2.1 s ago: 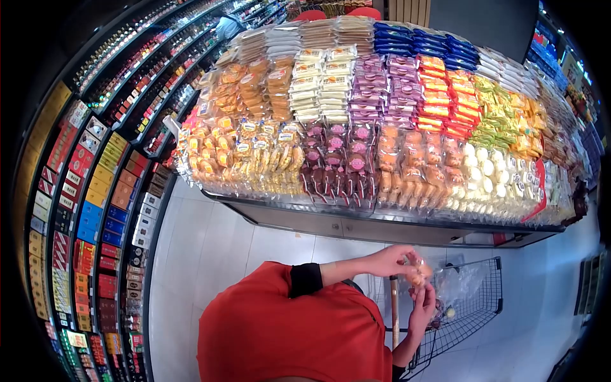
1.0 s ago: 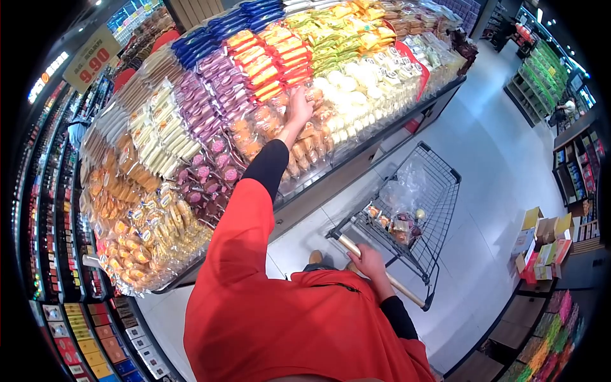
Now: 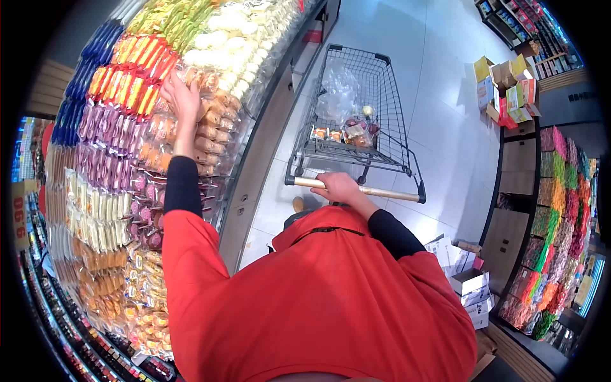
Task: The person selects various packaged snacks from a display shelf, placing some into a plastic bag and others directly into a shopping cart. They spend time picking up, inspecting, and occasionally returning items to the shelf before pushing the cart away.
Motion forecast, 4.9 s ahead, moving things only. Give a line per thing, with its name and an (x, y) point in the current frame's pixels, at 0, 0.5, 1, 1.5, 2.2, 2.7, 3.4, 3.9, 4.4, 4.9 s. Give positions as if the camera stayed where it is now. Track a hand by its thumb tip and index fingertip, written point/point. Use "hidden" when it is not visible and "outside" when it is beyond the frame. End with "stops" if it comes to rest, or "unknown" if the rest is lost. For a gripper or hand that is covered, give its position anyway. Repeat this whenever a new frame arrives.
small orange cake in clear wrapper: (355, 131) (355, 131) (355, 131) (358, 131) (372, 122) (310, 123) (263, 143) (275, 146) (228, 129) (168, 103)
wire shopping cart: (355, 117) (357, 108) (359, 100) (356, 97) (357, 102) (353, 118) stops
left hand: (195, 81)/(177, 70) (331, 173)/(330, 161) (328, 180)/(329, 176) (328, 180)/(329, 179) (332, 180)/(329, 179) (283, 138)/(285, 126) (256, 157)/(249, 146) (271, 163)/(255, 142) (225, 145)/(209, 137) (176, 99)/(164, 97)
right hand: (314, 191)/(322, 182) (357, 141)/(356, 139) (359, 139)/(369, 138) (363, 133)/(368, 142) (378, 120)/(379, 126) (326, 123)/(325, 120) (297, 145)/(289, 142) (296, 149)/(292, 138) (295, 157)/(289, 143) (322, 174)/(320, 168)

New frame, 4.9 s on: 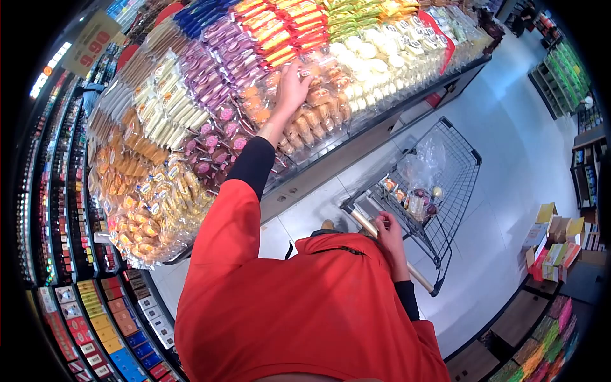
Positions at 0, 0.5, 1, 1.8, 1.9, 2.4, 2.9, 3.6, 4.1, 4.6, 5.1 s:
small orange cake in clear wrapper: (300, 73) (296, 78) (286, 78) stops
round golden pastry in clear packet: (416, 205) (416, 205) (416, 205) (416, 205) (416, 205) (417, 205) (426, 196) (389, 182) (360, 181) (334, 190) (285, 199)
wire shopping cart: (426, 191) (426, 191) (426, 191) (434, 182) (436, 180) (438, 177) (438, 177) (421, 186) stops
left hand: (311, 76)/(302, 65) (314, 80)/(310, 68) (326, 100)/(320, 80) (369, 212)/(369, 212) (367, 213)/(368, 213) (366, 213)/(365, 214) (369, 212)/(368, 213) (374, 183)/(379, 178) (352, 196)/(347, 176) (316, 208)/(309, 184) (272, 217)/(264, 204)
right hand: (377, 220)/(379, 214) (385, 220)/(386, 216) (383, 220)/(384, 217) (423, 213)/(427, 214) (418, 214)/(424, 215) (413, 210)/(419, 212) (424, 203)/(429, 203) (400, 204)/(402, 196) (372, 198)/(374, 187) (342, 201)/(349, 186) (295, 211)/(296, 197)

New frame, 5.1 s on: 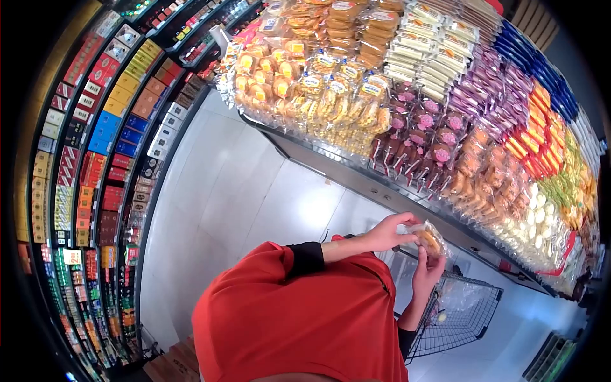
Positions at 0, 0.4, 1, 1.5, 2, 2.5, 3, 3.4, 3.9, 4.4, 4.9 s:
round golden pastry in clear packet: (431, 240) (425, 237) (430, 226) (432, 229) (422, 221) (416, 205) (425, 223) (449, 261) (453, 272) (445, 287) (447, 294)
left hand: (415, 240)/(420, 224) (415, 241)/(423, 221) (422, 234)/(422, 215) (422, 231)/(422, 213) (405, 226)/(405, 208) (393, 206)/(393, 194) (407, 220)/(411, 206) (432, 250)/(444, 239) (441, 266)/(449, 258) (436, 282)/(435, 281) (434, 283)/(435, 279)
right hand: (422, 251)/(431, 243) (419, 247)/(429, 237) (439, 244)/(440, 236) (440, 245)/(441, 241) (440, 236)/(439, 236) (422, 229)/(430, 217) (431, 242)/(435, 236) (448, 277)/(454, 272) (447, 292)/(449, 289) (440, 301)/(439, 300) (450, 313)/(449, 310)

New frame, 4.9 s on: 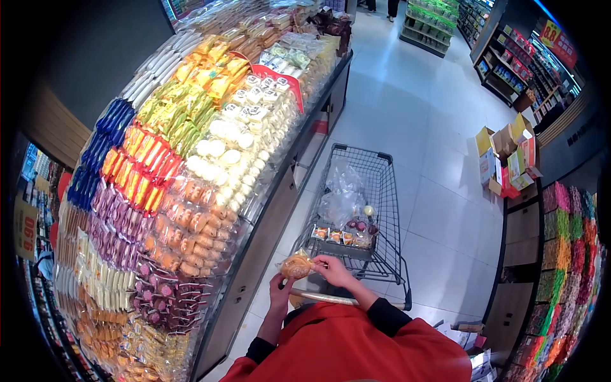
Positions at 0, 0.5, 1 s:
round golden pastry in clear packet: (297, 266) (317, 240) (327, 211)
left hand: (289, 279)/(286, 275) (310, 251)/(306, 251) (317, 218)/(316, 219)
right hand: (313, 267)/(312, 265) (332, 242)/(331, 240) (333, 227)/(344, 208)

